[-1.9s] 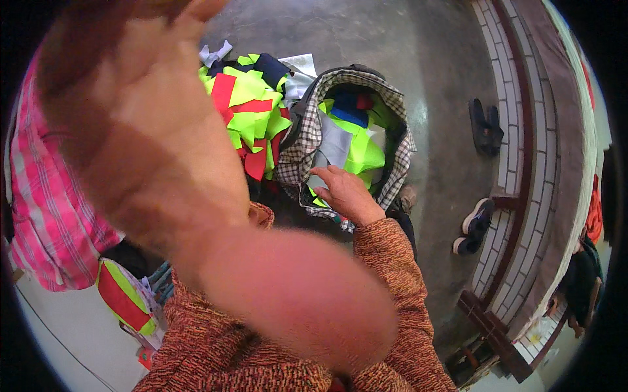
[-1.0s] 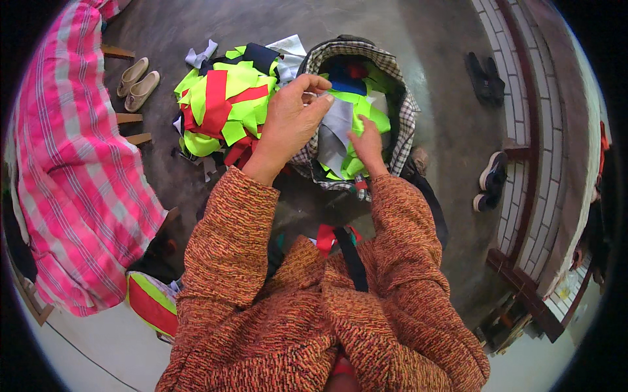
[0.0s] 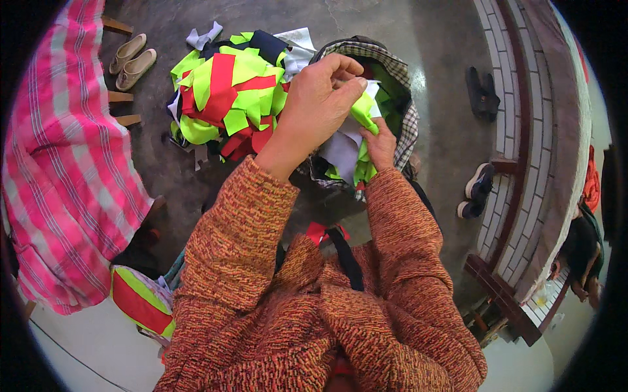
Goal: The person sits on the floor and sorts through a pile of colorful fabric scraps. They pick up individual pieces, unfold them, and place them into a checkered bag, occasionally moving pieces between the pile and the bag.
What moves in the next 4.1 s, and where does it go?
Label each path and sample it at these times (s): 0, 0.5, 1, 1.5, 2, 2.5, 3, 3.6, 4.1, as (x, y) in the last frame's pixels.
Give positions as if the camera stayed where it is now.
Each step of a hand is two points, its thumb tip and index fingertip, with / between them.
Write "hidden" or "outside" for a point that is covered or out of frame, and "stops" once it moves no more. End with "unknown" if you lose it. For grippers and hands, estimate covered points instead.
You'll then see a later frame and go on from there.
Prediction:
neon green fabric scraps: (364, 111) (393, 129) (415, 125) (416, 125) (423, 124) (434, 138) (422, 143) (437, 153) (415, 101)
white fabric piece: (372, 96) (397, 89) (428, 84) (428, 84) (473, 91) (507, 115) (498, 113) (497, 132) (477, 117)
left hand: (362, 83)/(358, 76) (365, 87)/(359, 79) (346, 68)/(341, 61) (341, 80)/(330, 67) (296, 122)/(287, 109) (348, 108)/(346, 101) (382, 86)/(385, 84) (389, 126)/(390, 100) (391, 128)/(385, 77)
right hand: (362, 128)/(371, 120) (412, 124)/(415, 112) (435, 122)/(434, 109) (439, 122)/(435, 109) (430, 113)/(424, 97) (431, 118)/(433, 107) (388, 138)/(396, 125) (384, 130)/(411, 105) (455, 121)/(437, 97)

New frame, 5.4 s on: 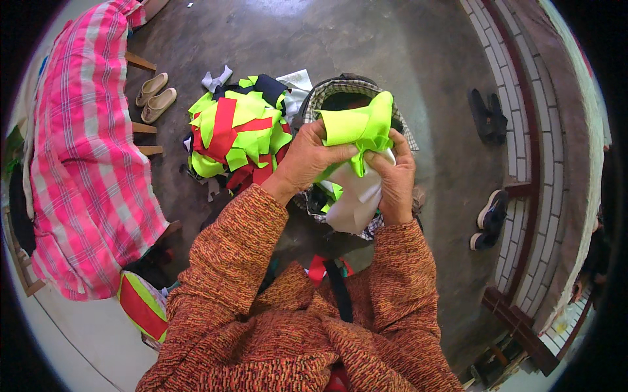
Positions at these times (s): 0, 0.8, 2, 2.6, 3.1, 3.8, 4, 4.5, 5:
neon green fabric scraps: (359, 127) (354, 126) (320, 103) (342, 135) (324, 115) (329, 121) (307, 117) (270, 99) (270, 99)
white fabric piece: (353, 196) (367, 192) (373, 179) (365, 204) (370, 175) (324, 192) (354, 176) (369, 166) (374, 187)
left hand: (355, 149)/(358, 125) (343, 121)/(348, 110) (307, 99)/(316, 85) (322, 117)/(331, 105) (284, 87)/(302, 87) (332, 128)/(334, 105) (306, 109)/(306, 92) (185, 101)/(163, 96) (363, 177)/(369, 136)
right hand: (369, 153)/(382, 128) (373, 161)/(372, 147) (396, 140)/(401, 128) (381, 146)/(369, 140) (440, 138)/(424, 124) (334, 163)/(345, 138) (361, 149)/(378, 122) (414, 135)/(426, 121) (416, 144)/(411, 122)

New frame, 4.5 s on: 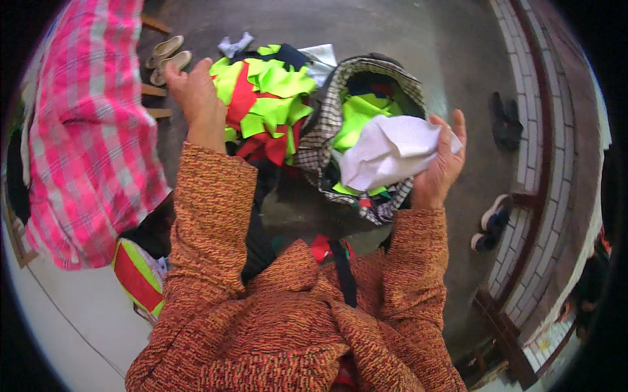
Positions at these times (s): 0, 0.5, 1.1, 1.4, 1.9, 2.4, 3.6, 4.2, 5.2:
white fabric piece: (392, 150) (396, 171) (379, 142) (400, 132) (408, 154) (356, 113) (264, 93) stops
left hand: (207, 59)/(182, 53) (392, 160)/(401, 119) (395, 119)/(395, 120) (388, 108)/(395, 108) (390, 147)/(403, 126) (351, 72)/(349, 86) (222, 84)/(212, 77) (284, 65)/(273, 53) (307, 72)/(295, 59)
right hand: (446, 126)/(457, 114) (447, 135)/(444, 113) (387, 144)/(408, 95) (386, 131)/(394, 110) (463, 141)/(452, 110) (442, 135)/(432, 122) (433, 128)/(430, 119) (430, 128)/(432, 123) (356, 147)/(370, 136)

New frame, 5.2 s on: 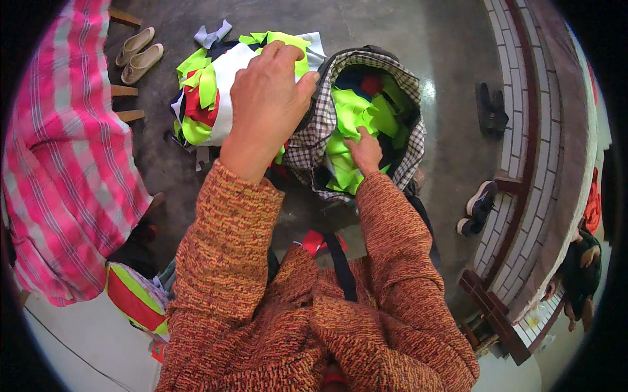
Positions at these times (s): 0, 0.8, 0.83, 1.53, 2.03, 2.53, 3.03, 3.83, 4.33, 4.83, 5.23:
neon green fabric piece: (351, 116) (398, 127) (402, 124) (393, 104) (386, 117) (380, 124) (398, 133) (385, 108) (359, 120) (231, 71) (225, 88)
left hand: (313, 73)/(297, 57) (352, 97)/(338, 77) (356, 100)/(342, 81) (390, 141)/(387, 125) (395, 131)/(387, 117) (400, 135)/(391, 130) (395, 121)/(382, 112) (343, 89)/(341, 78) (376, 108)/(375, 106) (207, 69)/(188, 50) (281, 56)/(266, 30)
right hand: (348, 142)/(361, 129) (424, 144)/(418, 133) (429, 142)/(421, 129) (411, 138)/(403, 129) (405, 138)/(407, 121) (382, 147)/(409, 121) (427, 142)/(403, 123) (438, 132)/(427, 116) (345, 161)/(353, 132) (409, 127)/(416, 112) (362, 130)/(385, 112)

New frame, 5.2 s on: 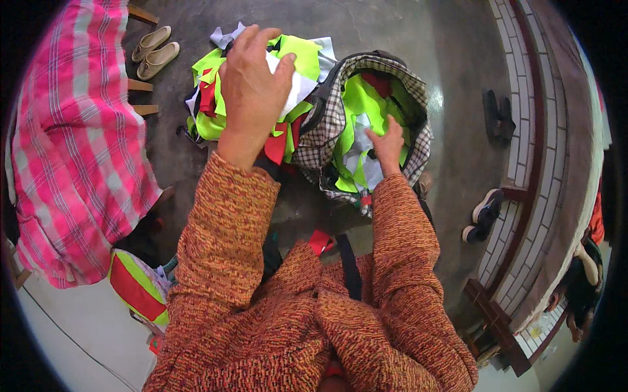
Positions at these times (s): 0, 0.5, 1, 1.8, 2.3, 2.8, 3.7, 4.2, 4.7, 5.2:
gray and neon green fabric scraps: (361, 137) (361, 130) (400, 129) (431, 124) (398, 115) (401, 117) (375, 100) (380, 114) (388, 114) (372, 113)
left hand: (289, 56)/(275, 32) (295, 58)/(280, 39) (325, 63)/(311, 45) (395, 133)/(389, 115) (385, 97)/(390, 100) (400, 114)/(401, 106) (371, 98)/(380, 83) (370, 115)/(385, 100) (391, 124)/(385, 88) (363, 88)/(365, 74)
right hand: (367, 132)/(390, 115) (353, 143)/(359, 132) (412, 153)/(416, 139) (424, 138)/(435, 123) (363, 166)/(368, 157) (378, 150)/(427, 119) (446, 135)/(439, 121) (436, 139)/(397, 120) (429, 140)/(430, 122) (412, 144)/(420, 125)

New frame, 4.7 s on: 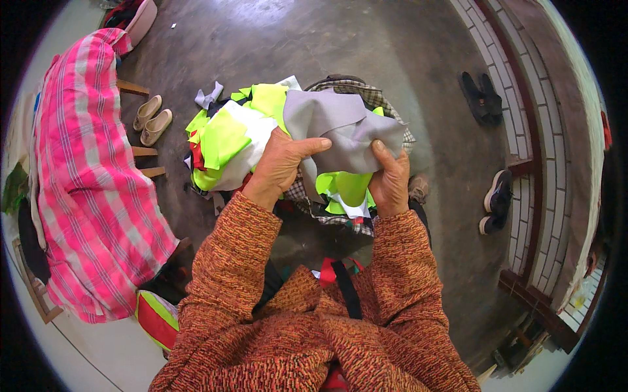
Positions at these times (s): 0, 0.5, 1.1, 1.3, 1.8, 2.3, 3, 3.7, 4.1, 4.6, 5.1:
gray and neon green fabric scraps: (339, 132) (328, 136) (321, 112) (318, 116) (289, 119) (333, 131) (216, 145) stops
navy, green and white fabric scraps: hidden hidden hidden hidden hidden hidden (347, 146) (347, 146) (334, 150) (356, 150) (386, 133)
left hand: (327, 142)/(319, 111) (298, 118)/(301, 105) (255, 107)/(276, 92) (252, 109)/(274, 92) (250, 103)/(265, 91) (318, 122)/(328, 115) (183, 131)/(161, 124) (243, 117)/(233, 104) (249, 114)/(247, 102) (263, 109)/(262, 98) (314, 126)/(314, 120)
right hand: (375, 144)/(377, 127) (362, 153)/(369, 133) (376, 150)/(382, 134) (379, 148)/(384, 133) (405, 141)/(401, 120) (361, 146)/(362, 115) (409, 131)/(410, 123) (342, 140)/(365, 122) (341, 168)/(336, 159) (369, 164)/(370, 153) (413, 154)/(411, 139)

